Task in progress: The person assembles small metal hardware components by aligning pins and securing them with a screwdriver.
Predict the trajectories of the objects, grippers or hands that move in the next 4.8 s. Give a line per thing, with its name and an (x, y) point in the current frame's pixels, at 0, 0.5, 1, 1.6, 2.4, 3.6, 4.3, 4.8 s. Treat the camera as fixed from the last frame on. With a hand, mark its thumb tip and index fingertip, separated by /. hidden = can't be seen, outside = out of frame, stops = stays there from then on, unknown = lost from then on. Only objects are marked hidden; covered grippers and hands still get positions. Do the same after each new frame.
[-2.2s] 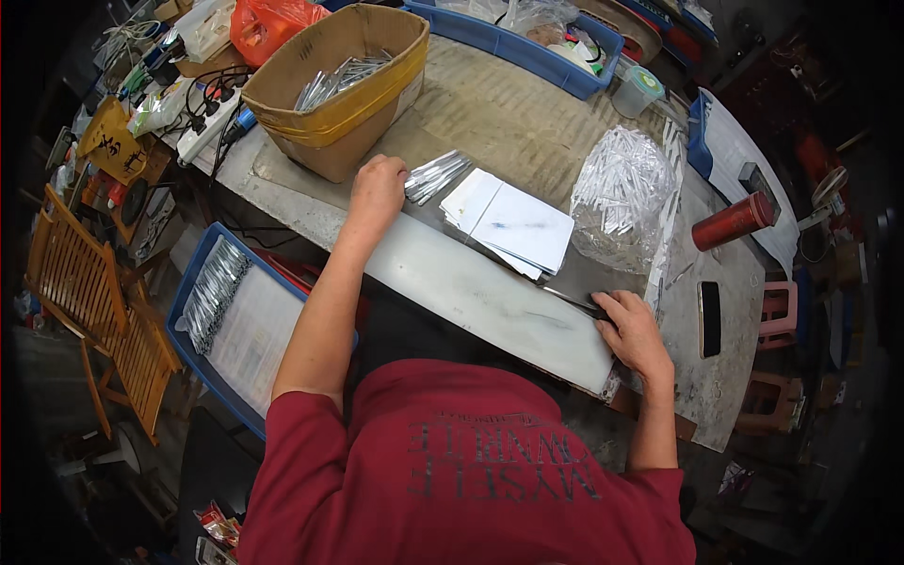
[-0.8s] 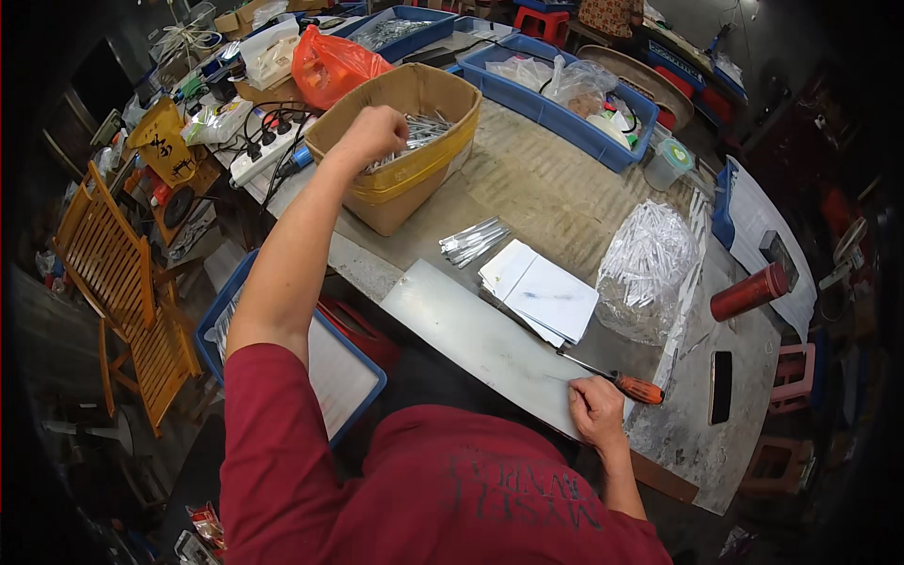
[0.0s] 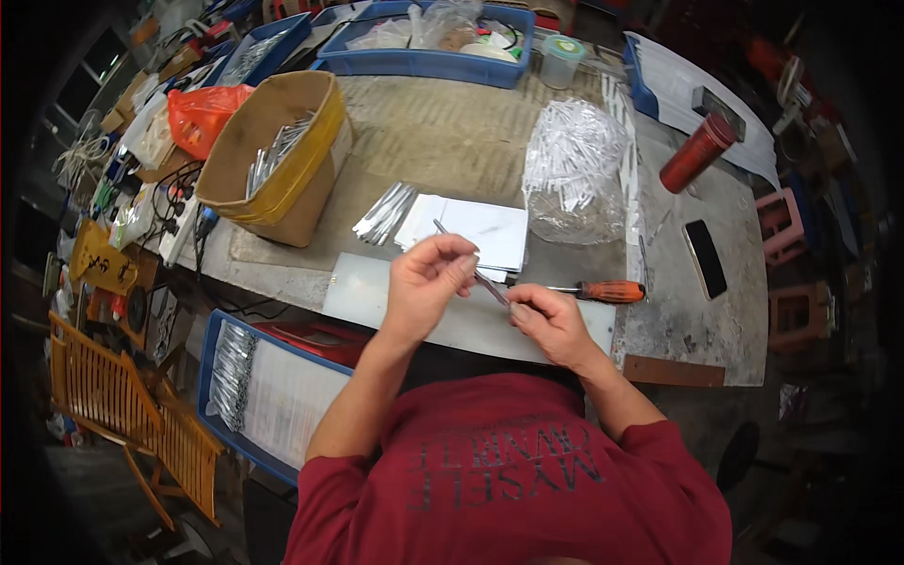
thin flat metal pin: (470, 264) (479, 273) (471, 281) (464, 277) (485, 254) (500, 279) (508, 281) (519, 271)
small white strip: hidden hidden hidden (590, 194) (521, 284) (502, 282) (508, 280) (519, 272)
left hand: (470, 259)/(472, 247) (493, 286)/(490, 266) (481, 289)/(483, 282) (477, 287)/(480, 281) (496, 279)/(501, 263) (504, 310)/(511, 284) (505, 316)/(497, 263) (504, 315)/(504, 292)
right hand: (512, 311)/(508, 305) (507, 308)/(511, 308) (586, 204)/(589, 205) (593, 206)/(596, 209) (542, 294)/(542, 299) (509, 288)/(509, 298) (509, 287)/(502, 289) (517, 276)/(514, 278)

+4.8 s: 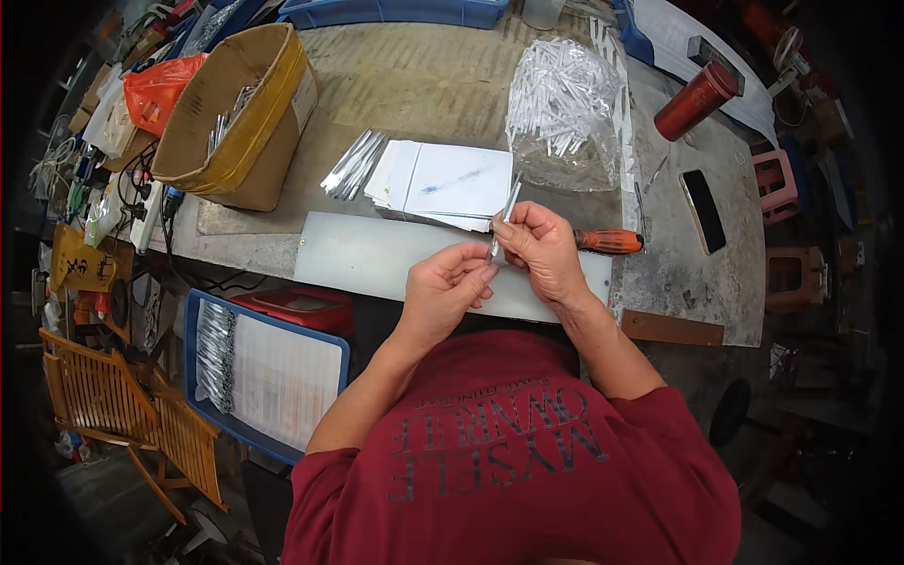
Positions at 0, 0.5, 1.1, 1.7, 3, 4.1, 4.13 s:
orange-handled screwdriver: (578, 240) (562, 241) (586, 163) (498, 95) (461, 93) (532, 169) (542, 174)
thin flat metal pin: (504, 219) (460, 196) (456, 180) (455, 184) (455, 180) (409, 159) (395, 153)
small white strip: (504, 220) (462, 195) (460, 178) (457, 182) (458, 178) (413, 156) (399, 150)
left hand: (490, 268)/(489, 243) (422, 221)/(423, 210) (418, 194)/(420, 188) (421, 195)/(421, 191) (419, 197)/(421, 189) (373, 184)/(372, 180) (361, 180)/(360, 178)
right hand: (501, 225)/(499, 228) (567, 240)/(569, 214) (583, 169)/(564, 161) (466, 93)/(482, 109) (405, 113)/(431, 123) (525, 184)/(521, 153) (538, 190)/(531, 160)

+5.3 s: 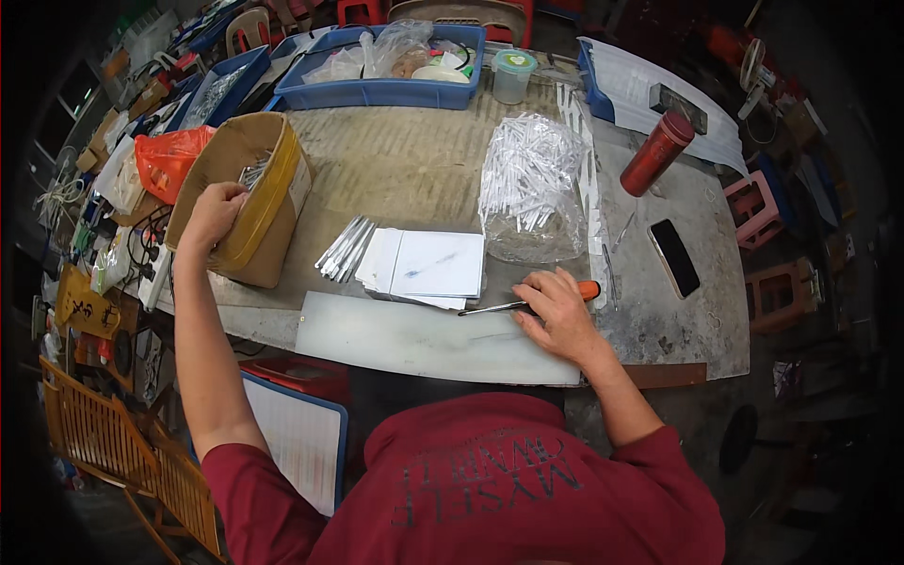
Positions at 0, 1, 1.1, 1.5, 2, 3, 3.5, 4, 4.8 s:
thin flat metal pin: hidden hidden hidden hidden (490, 304) (473, 327) (462, 313) (465, 311) (472, 273)
small white strip: hidden hidden hidden hidden hidden hidden hidden (550, 241) (502, 320)
left hand: (245, 194)/(245, 188) (245, 213)/(241, 212) (244, 212)/(243, 210) (315, 221)/(319, 211) (468, 323)/(468, 311) (474, 356)/(473, 350) (465, 341)/(465, 327) (466, 339)/(469, 322) (463, 300)/(466, 279)
right hand: (521, 315)/(522, 292) (532, 319)/(531, 306) (533, 320)/(532, 306) (522, 315)/(521, 299) (509, 302)/(502, 295) (524, 224)/(533, 224) (554, 244)/(558, 246) (565, 245)/(570, 247) (541, 319)/(548, 310)

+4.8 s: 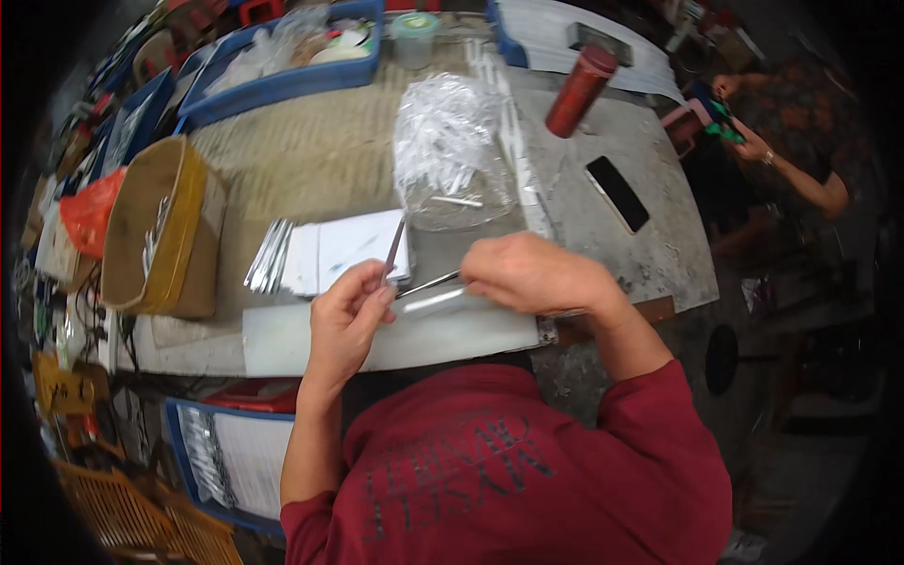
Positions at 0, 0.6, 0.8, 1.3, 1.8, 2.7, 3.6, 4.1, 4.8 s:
thin flat metal pin: (391, 257) (393, 279) (391, 275) (400, 280) (401, 281) (408, 284) (428, 286) (435, 290) (437, 291)
left hand: (389, 288)/(387, 265) (405, 315)/(399, 293) (408, 312)/(400, 288) (415, 313)/(408, 289) (415, 314)/(406, 291) (421, 317)/(412, 290) (435, 321)/(431, 291) (439, 327)/(433, 288) (440, 330)/(421, 277)
right hand: (476, 290)/(482, 277) (441, 280)/(450, 268) (427, 294)/(437, 290) (425, 292)/(435, 298) (427, 294)/(422, 294) (422, 299)/(428, 302) (439, 304)/(438, 307) (441, 300)/(440, 304) (438, 306)/(433, 303)

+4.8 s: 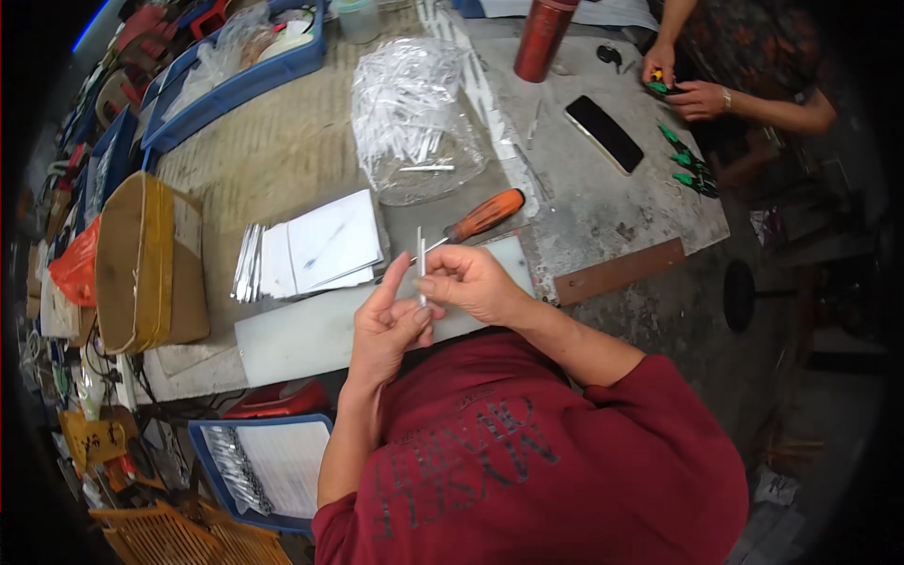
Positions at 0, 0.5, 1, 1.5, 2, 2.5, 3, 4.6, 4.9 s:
left hand: (430, 308)/(405, 254) (420, 307)/(416, 289) (410, 302)/(411, 294) stops
right hand: (423, 284)/(418, 282) (424, 265)/(421, 260) (425, 272)/(425, 269) (423, 281)/(424, 275) stops

